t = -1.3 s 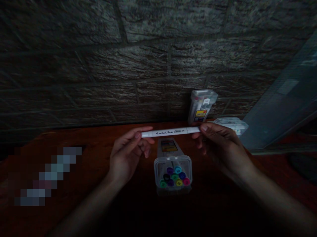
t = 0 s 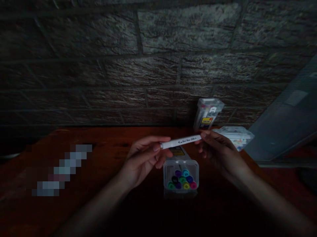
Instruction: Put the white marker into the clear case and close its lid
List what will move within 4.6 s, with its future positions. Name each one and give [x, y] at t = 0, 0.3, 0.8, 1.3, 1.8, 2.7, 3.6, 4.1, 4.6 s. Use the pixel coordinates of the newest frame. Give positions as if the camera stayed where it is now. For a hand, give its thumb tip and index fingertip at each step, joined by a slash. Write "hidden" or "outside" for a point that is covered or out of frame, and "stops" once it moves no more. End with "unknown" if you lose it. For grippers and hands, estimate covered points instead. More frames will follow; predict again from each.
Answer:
left hand: [162, 146]/[168, 139] [163, 148]/[173, 139] [164, 149]/[171, 144] [164, 148]/[171, 143] [164, 150]/[170, 144] [157, 140]/[166, 142] [160, 136]/[160, 133] [158, 135]/[159, 134] [161, 137]/[162, 134]
right hand: [200, 134]/[199, 136] [196, 137]/[195, 136] [196, 137]/[196, 136] [197, 137]/[196, 134] [197, 138]/[195, 134] [198, 138]/[197, 136] [198, 143]/[197, 134] [196, 146]/[197, 134] [197, 151]/[197, 139]

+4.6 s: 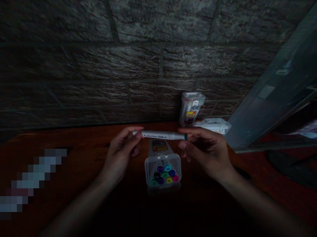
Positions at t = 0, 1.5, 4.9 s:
white marker with green end: [161, 136] [164, 147] [211, 223]
left hand: [143, 133]/[144, 130] [149, 146]/[153, 141] [142, 141]/[147, 135]
right hand: [177, 144]/[177, 132] [176, 161]/[177, 146] unknown

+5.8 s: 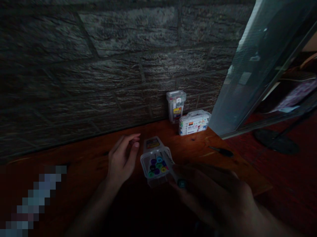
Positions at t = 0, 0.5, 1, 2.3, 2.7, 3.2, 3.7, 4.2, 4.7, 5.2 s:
white marker with green end: [172, 169] [168, 165] [165, 160] [163, 156] [164, 156] [164, 156] hidden hidden hidden hidden
clear marker case with hinged lid: [156, 159] [156, 159] [156, 159] [156, 159] [156, 159] [156, 160] [158, 164] [161, 169] [159, 165] [159, 169]
left hand: [137, 142]/[140, 136] [137, 142]/[141, 136] [137, 143]/[141, 136] [137, 142]/[141, 135] [137, 142]/[140, 136] [144, 154]/[149, 136] [155, 162]/[158, 137] [158, 183]/[160, 156] [160, 177]/[150, 155] [163, 174]/[147, 156]
right hand: [183, 186]/[175, 179] [174, 178]/[171, 175] [171, 167]/[167, 164] [167, 160]/[165, 161] [179, 163]/[174, 159] [177, 180]/[169, 164] [174, 170]/[169, 176] [187, 171]/[186, 182] [207, 151]/[197, 146] [190, 155]/[183, 138]

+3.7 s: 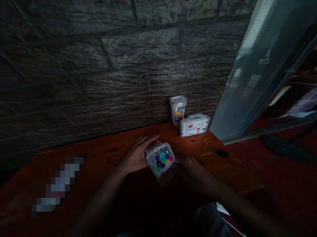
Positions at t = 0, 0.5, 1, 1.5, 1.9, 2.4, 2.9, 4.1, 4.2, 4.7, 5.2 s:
clear marker case with hinged lid: [159, 159] [160, 162] [159, 159] [159, 160] [160, 160] [159, 161] [157, 164] [158, 161] [158, 162] [158, 164] [157, 165]
left hand: [157, 158]/[160, 137] [159, 176]/[161, 152] [161, 171]/[153, 152] [163, 169]/[150, 153] [166, 170]/[151, 156] [167, 167]/[152, 158] [168, 169]/[151, 158] [155, 152]/[151, 135] [155, 152]/[151, 135] [157, 156]/[151, 137] [156, 150]/[152, 140]
right hand: [174, 165]/[169, 171] [183, 165]/[183, 175] [200, 149]/[194, 145] [185, 151]/[181, 137] [176, 158]/[170, 140] [168, 165]/[166, 141] [167, 159]/[157, 138] [164, 149]/[148, 135] [165, 150]/[148, 136] [165, 151]/[153, 136] [161, 152]/[153, 140]

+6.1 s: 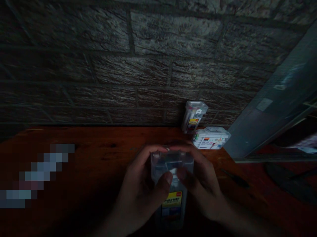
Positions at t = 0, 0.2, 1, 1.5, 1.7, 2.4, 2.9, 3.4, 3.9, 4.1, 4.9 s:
clear marker case with hinged lid: [171, 190] [173, 188] [176, 174] [176, 176] [175, 175] [177, 175] [177, 175] stops
left hand: [172, 169]/[169, 154] [176, 168]/[170, 154] [180, 169]/[174, 158] [182, 169]/[173, 162] [180, 166]/[173, 161] [179, 174]/[174, 156] [174, 171]/[171, 149] [178, 171]/[170, 147] [177, 171]/[170, 146] [177, 172]/[170, 146] [177, 176]/[170, 146]
right hand: [178, 168]/[171, 151] [176, 167]/[172, 145] [182, 166]/[177, 154] [182, 168]/[177, 156] [181, 169]/[178, 157] [178, 178]/[180, 149] [176, 175]/[181, 146] [173, 176]/[181, 142] [175, 178]/[180, 142] [174, 180]/[179, 141] [176, 183]/[178, 141]

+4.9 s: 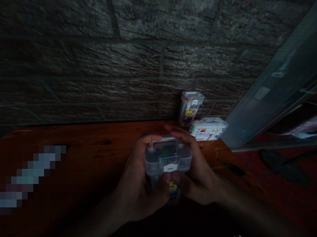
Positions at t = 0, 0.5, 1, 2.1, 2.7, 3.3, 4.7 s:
clear marker case with hinged lid: [168, 169] [168, 174] [168, 175] [172, 174] [169, 173] [169, 175] [161, 161]
left hand: [171, 170]/[162, 140] [169, 165]/[164, 144] [169, 167]/[163, 142] [175, 177]/[166, 142] [170, 185]/[162, 138] [176, 202]/[148, 137] [165, 162]/[159, 141]
right hand: [170, 177]/[170, 134] [169, 170]/[170, 142] [167, 175]/[169, 140] [169, 186]/[171, 148] [167, 195]/[169, 145] [168, 211]/[171, 148] [168, 153]/[168, 130]

